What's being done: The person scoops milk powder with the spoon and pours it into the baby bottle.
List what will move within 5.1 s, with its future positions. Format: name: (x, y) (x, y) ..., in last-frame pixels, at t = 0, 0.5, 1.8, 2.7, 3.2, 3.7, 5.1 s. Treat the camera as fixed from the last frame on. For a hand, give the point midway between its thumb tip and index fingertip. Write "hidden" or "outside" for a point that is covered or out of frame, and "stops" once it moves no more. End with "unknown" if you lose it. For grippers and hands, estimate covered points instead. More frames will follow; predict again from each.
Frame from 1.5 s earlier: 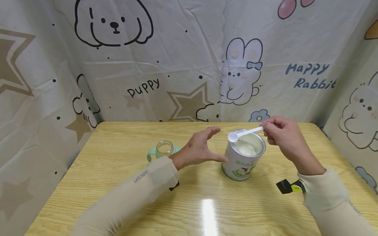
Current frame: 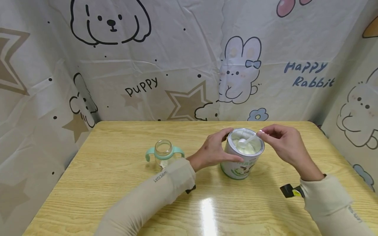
white plastic measuring spoon: (250, 139) (246, 145) (255, 142) (257, 135) (254, 130) (246, 126) (219, 123)
left hand: (238, 143) (238, 143) (237, 143) (230, 139) (220, 137) (211, 137) (185, 135)
right hand: (257, 134) (248, 145) (267, 134) (270, 127) (269, 123) (261, 119) (234, 116)

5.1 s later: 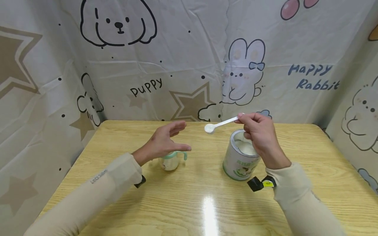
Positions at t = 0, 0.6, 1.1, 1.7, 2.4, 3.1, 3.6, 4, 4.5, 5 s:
white plastic measuring spoon: (221, 124) (210, 123) (200, 125) (188, 129) (178, 137) (177, 141) (175, 142) (175, 143) (177, 143) (179, 138)
left hand: (188, 135) (178, 137) (174, 142) (172, 145) (171, 146) (171, 146) (171, 147) (171, 147) (171, 146) (172, 144)
right hand: (237, 117) (225, 116) (214, 118) (202, 122) (190, 130) (187, 135) (186, 138) (187, 140) (189, 139) (192, 134)

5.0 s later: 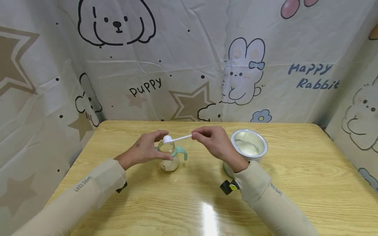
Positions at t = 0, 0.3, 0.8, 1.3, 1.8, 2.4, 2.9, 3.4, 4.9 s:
white plastic measuring spoon: (179, 138) (182, 136) (190, 132) (202, 131) (213, 130) (226, 130) (240, 132) (252, 132) (242, 145)
left hand: (172, 144) (173, 142) (177, 138) (183, 137) unknown
right hand: (192, 134) (196, 132) (204, 127) (216, 125) (228, 124) (242, 125) (256, 127) (269, 128) (242, 143)

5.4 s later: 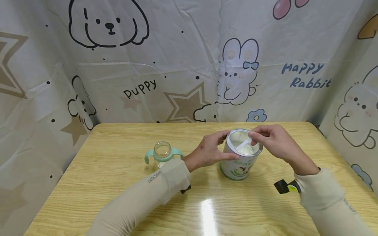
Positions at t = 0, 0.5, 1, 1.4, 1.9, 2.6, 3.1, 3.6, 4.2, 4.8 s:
white plastic measuring spoon: (244, 144) (253, 143) (252, 143) (254, 137) (256, 133) (252, 130) (245, 127) (235, 127) (220, 129) (203, 131)
left hand: (235, 144) (236, 145) (235, 144) (225, 141) (215, 138) (202, 136) (194, 135) (185, 136) (175, 136) (169, 142)
right hand: (247, 135) (263, 134) (264, 134) (266, 130) (269, 126) (266, 122) (259, 120) (249, 120) (234, 121) (217, 122)

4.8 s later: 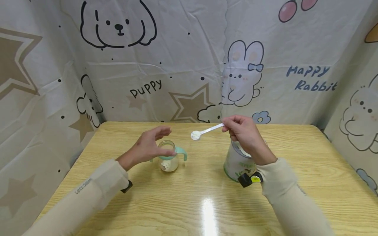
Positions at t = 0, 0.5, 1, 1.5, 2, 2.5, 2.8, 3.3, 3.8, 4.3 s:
white plastic measuring spoon: (207, 130) (197, 132) (188, 133) (179, 138) (176, 143) (177, 143) (177, 143) (185, 136) (196, 133) (208, 132)
left hand: (174, 140) (173, 146) (173, 148) (172, 147) (172, 148) (172, 148) (172, 148) (176, 142) (182, 139) (188, 138)
right hand: (221, 122) (211, 123) (201, 125) (191, 131) (187, 138) (188, 139) (189, 138) (199, 130) (209, 127) (221, 126)

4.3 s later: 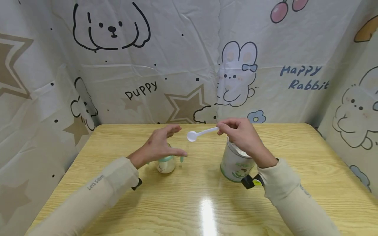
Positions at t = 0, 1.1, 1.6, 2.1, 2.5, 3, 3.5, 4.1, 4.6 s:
white plastic measuring spoon: (203, 132) (234, 133) (248, 135) (251, 140) (247, 140) (250, 145) (250, 149) (249, 143) (251, 145)
left hand: (184, 139) (206, 142) (216, 143) (226, 146) (230, 146) (237, 145) stops
right hand: (216, 126) (248, 126) (261, 126) (258, 133) (253, 136) (253, 144) (248, 152) (260, 137) (263, 138)

